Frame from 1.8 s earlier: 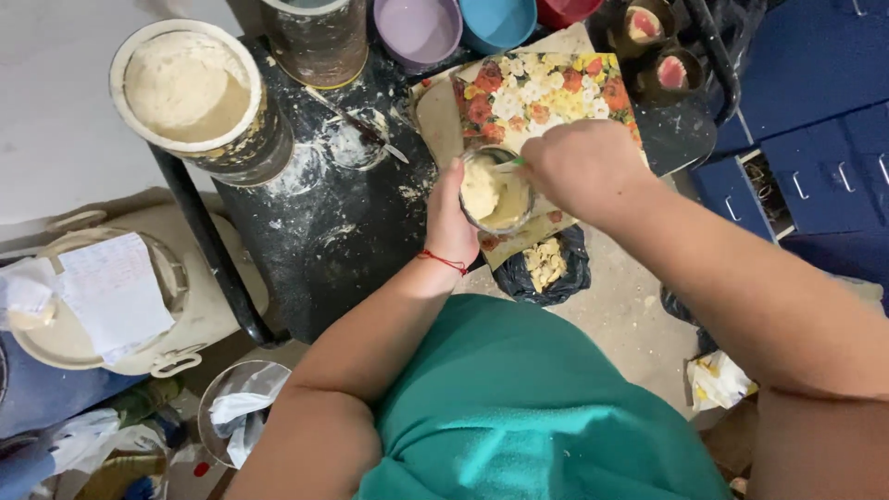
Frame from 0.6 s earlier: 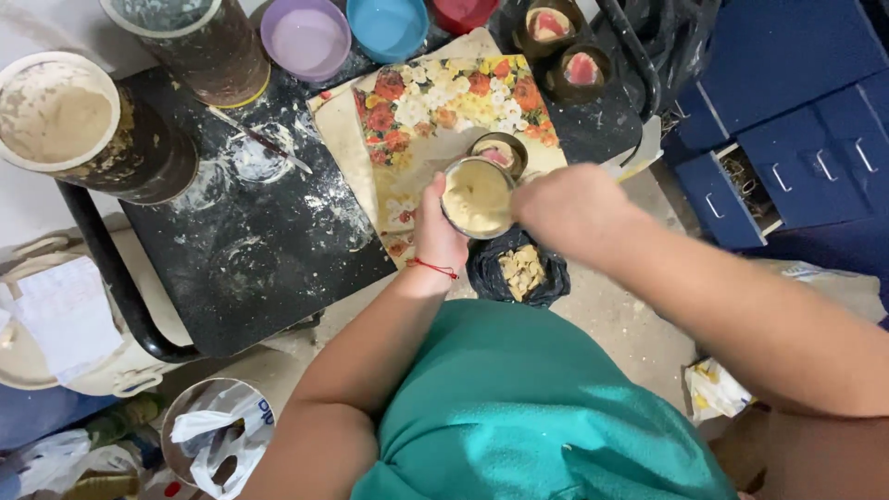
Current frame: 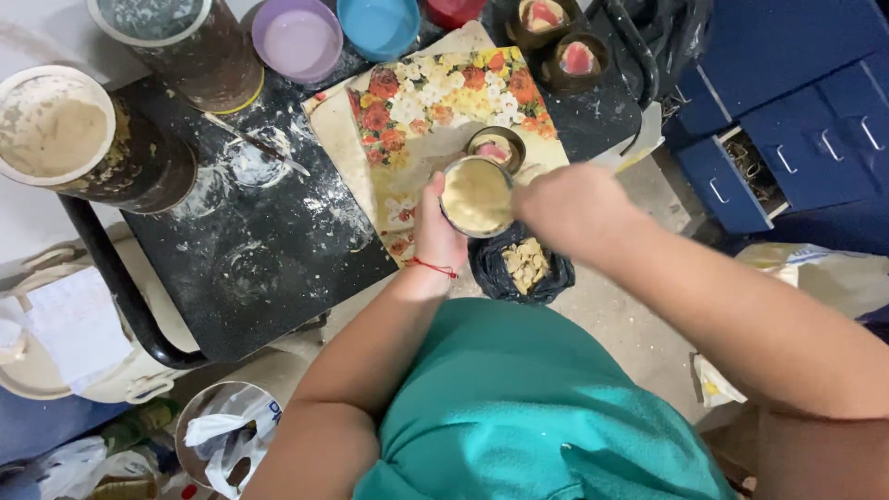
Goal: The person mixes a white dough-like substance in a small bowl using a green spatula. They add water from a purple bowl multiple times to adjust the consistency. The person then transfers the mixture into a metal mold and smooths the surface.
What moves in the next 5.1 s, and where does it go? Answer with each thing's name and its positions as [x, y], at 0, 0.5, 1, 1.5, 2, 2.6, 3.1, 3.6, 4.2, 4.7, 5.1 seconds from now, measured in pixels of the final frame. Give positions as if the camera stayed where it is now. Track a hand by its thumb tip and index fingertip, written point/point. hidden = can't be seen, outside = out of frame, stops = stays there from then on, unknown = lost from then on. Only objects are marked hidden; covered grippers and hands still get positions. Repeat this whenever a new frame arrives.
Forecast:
small metal mixing bowl: [478, 196] [487, 204] [478, 200] [470, 196] [482, 199] [490, 206] [484, 202] [487, 209] [507, 213] [491, 188] [489, 187]
green spatula: [508, 208] [510, 181] [499, 200] [496, 212] [516, 197] [510, 212] [550, 171] [497, 216] [521, 178] [528, 182] [522, 170]
left hand: [440, 175]/[459, 166] [453, 171]/[472, 165] [443, 174]/[459, 169] [435, 173]/[451, 165] [431, 168]/[465, 158] [454, 169]/[474, 165] [432, 175]/[463, 152] [442, 173]/[474, 163] [490, 193]/[493, 165] [462, 166]/[463, 158] [450, 168]/[466, 149]
right hand: [537, 208]/[546, 217] [520, 189]/[544, 185] [527, 200]/[536, 214] [523, 214]/[537, 223] [534, 200]/[522, 192] [544, 217]/[545, 228] [572, 213]/[568, 202] [531, 230]/[515, 211] [562, 165]/[557, 165] [552, 192]/[568, 200] [535, 162]/[555, 176]

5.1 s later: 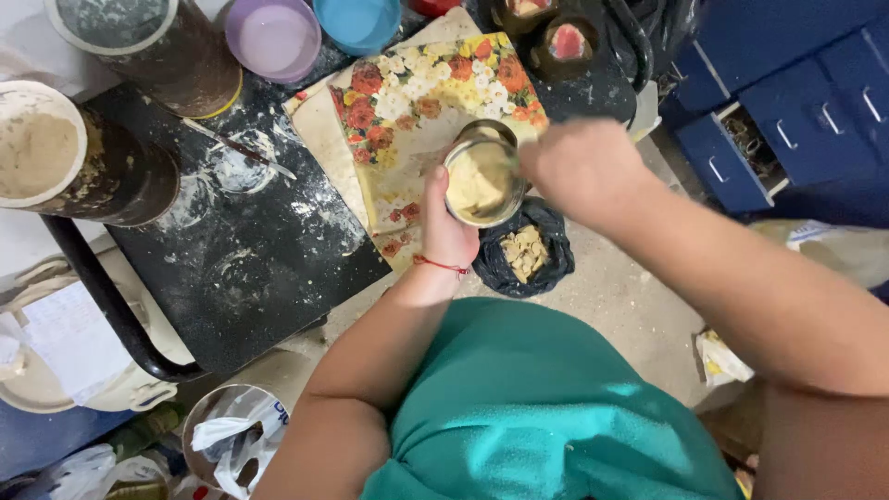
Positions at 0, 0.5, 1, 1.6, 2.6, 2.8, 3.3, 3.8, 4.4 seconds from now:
small metal mixing bowl: [483, 182] [483, 190] [484, 200] [494, 200] [484, 195] [492, 201] [502, 196] [548, 202] [574, 224]
green spatula: [517, 164] [507, 196] [506, 218] [515, 195] [515, 216] [534, 193] [571, 192] [631, 199] [629, 170]
left hand: [442, 164]/[458, 143] [448, 171]/[461, 158] [446, 177]/[461, 160] [456, 177]/[474, 163] [442, 171]/[463, 161] [450, 175]/[473, 165] [451, 171]/[483, 156] [507, 179]/[530, 163] [516, 212]/[548, 181]
right hand: [530, 156]/[551, 169] [532, 187]/[539, 208] [544, 209]/[541, 229] [545, 192]/[550, 207] [551, 211]/[554, 227] [564, 187]/[569, 209] [589, 191]/[583, 188] [672, 202]/[666, 189] [662, 202]/[657, 178]

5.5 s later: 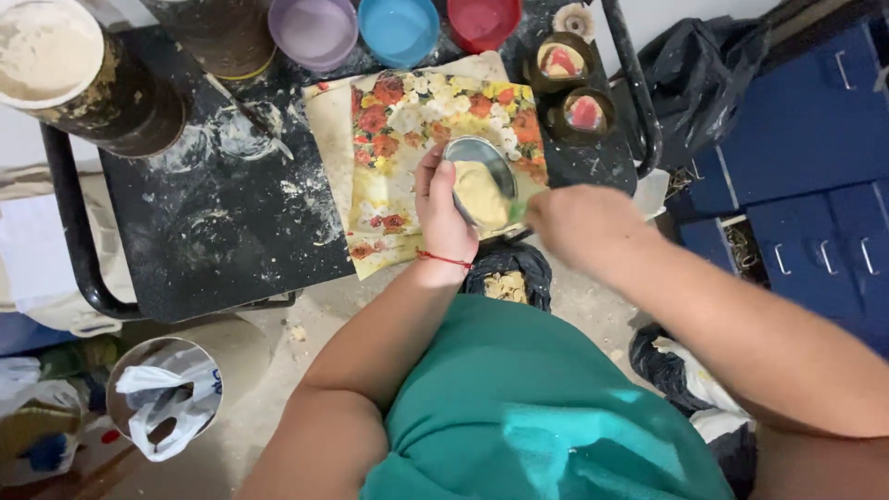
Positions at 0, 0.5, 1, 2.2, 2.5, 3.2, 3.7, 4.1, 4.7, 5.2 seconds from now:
small metal mixing bowl: [478, 183] [467, 172] [468, 166] [403, 163] [408, 169] [436, 167] [407, 162] [430, 167] [449, 168] [448, 160]
green spatula: [517, 210] [500, 175] [501, 158] [522, 170] [505, 182] [466, 212] [520, 178] [514, 177] [486, 192] [500, 189]
left hand: [448, 165]/[444, 150] [441, 154]/[443, 131] [424, 145]/[445, 126] [357, 152]/[381, 142] [348, 154]/[381, 140] [394, 147]/[406, 128] [357, 152]/[384, 137] [391, 145]/[406, 129] [429, 146]/[425, 127] [393, 140]/[432, 125]
right hand: [534, 220]/[542, 228] [518, 181]/[520, 182] [517, 164]/[521, 160] [536, 178]/[541, 187] [522, 193]/[524, 181] [480, 219]/[477, 217] [530, 188]/[533, 185] [530, 193]/[525, 178] [497, 212]/[493, 199] [511, 198]/[501, 197]

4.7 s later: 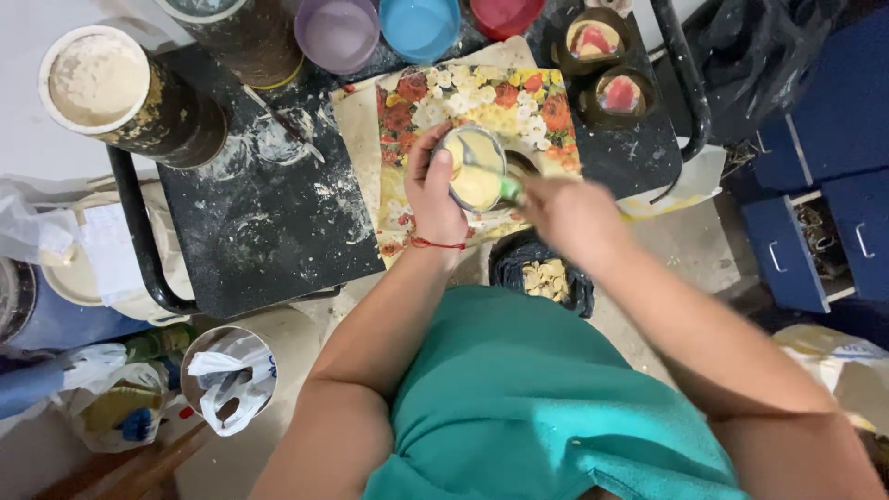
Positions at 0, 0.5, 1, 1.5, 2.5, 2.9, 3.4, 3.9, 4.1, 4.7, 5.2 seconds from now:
small metal mixing bowl: [471, 168] [470, 159] [434, 162] [488, 182] [428, 152] [428, 165] [437, 171] [492, 182] [471, 188] [445, 255] [302, 202]
green spatula: [510, 190] [524, 187] [530, 181] [503, 196] [545, 170] [524, 180] [538, 170] [517, 176] [566, 200] [505, 232] [342, 158]
left hand: [449, 148]/[446, 128] [414, 144]/[453, 125] [384, 150]/[410, 132] [459, 162]/[463, 149] [378, 140]/[400, 124] [373, 155]/[394, 138] [383, 160]/[398, 142] [443, 156]/[475, 142] [429, 163]/[460, 153] [403, 241]/[406, 230] [300, 240]/[280, 220]
right hand: [521, 210]/[518, 197] [535, 196]/[525, 196] [553, 194]/[547, 181] [531, 200]/[524, 190] [550, 179]/[555, 179] [549, 190]/[538, 181] [569, 183]/[557, 171] [549, 192]/[537, 178] [606, 209]/[590, 202] [536, 261]/[528, 267] [355, 183]/[353, 186]

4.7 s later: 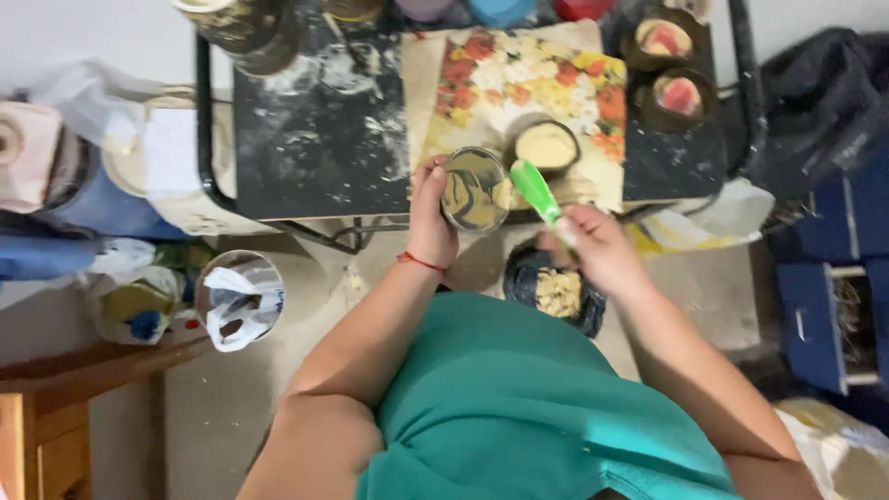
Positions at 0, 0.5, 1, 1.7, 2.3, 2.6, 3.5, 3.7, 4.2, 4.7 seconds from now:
small metal mixing bowl: [475, 190] [348, 121] [350, 113] stops
green spatula: [536, 192] [396, 91] [334, 114] stops
dark metal mold: [545, 146] [545, 146] [545, 146] [543, 149] [544, 144] [545, 138] [547, 133] [549, 132] [556, 124] [556, 123]
left hand: [439, 170]/[444, 163] [342, 162]/[329, 140] [370, 195]/[371, 186] [521, 150]/[507, 152] [518, 138]/[506, 141] [518, 142]/[506, 143] [514, 137]/[505, 141] [514, 138]/[506, 138] [522, 133]/[512, 135] [520, 135]/[508, 137]
right hand: [559, 222]/[550, 228] [407, 116]/[404, 121] [413, 115]/[407, 94] [572, 153]/[572, 150] [573, 155]/[570, 155] [577, 155]/[574, 156] [576, 157]/[574, 159] [576, 157]/[577, 158] stops

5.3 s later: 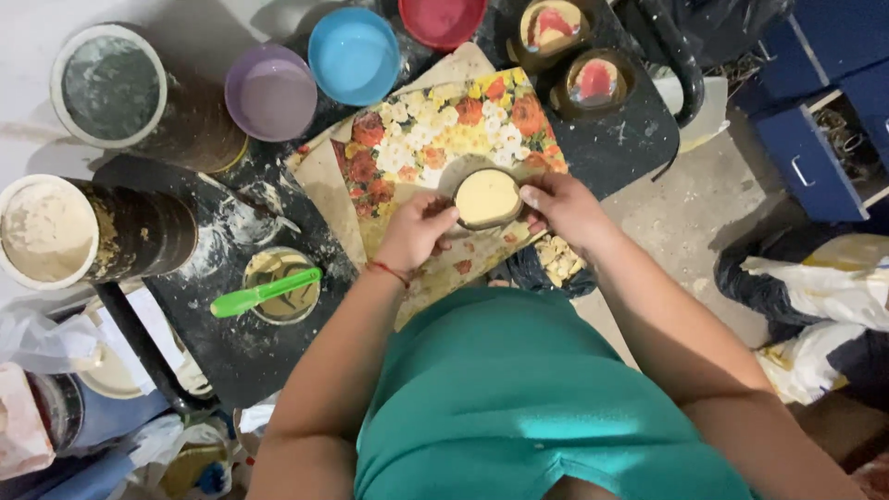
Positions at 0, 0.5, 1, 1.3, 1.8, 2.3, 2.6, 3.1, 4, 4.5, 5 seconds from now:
dark metal mold: [488, 197] [485, 198] [486, 199] [488, 199] [482, 199] [454, 223] stops
left hand: [459, 208]/[449, 206] [458, 209]/[445, 204] [457, 211]/[447, 207] [456, 212]/[443, 205] [407, 234]/[384, 213] [299, 312]/[232, 268] [320, 305]/[260, 244] [322, 306]/[262, 244] [337, 308]/[260, 244] [330, 298]/[255, 244] [373, 291]/[303, 231]
right hand: [527, 191]/[525, 185] [522, 192]/[519, 188] [523, 190]/[521, 185] [524, 191]/[523, 184] [503, 176]/[519, 193] [362, 242]/[373, 272] [332, 301]/[323, 292] [457, 240]/[445, 238] [339, 309]/[313, 297] [353, 308]/[308, 292] [488, 217]/[480, 211]

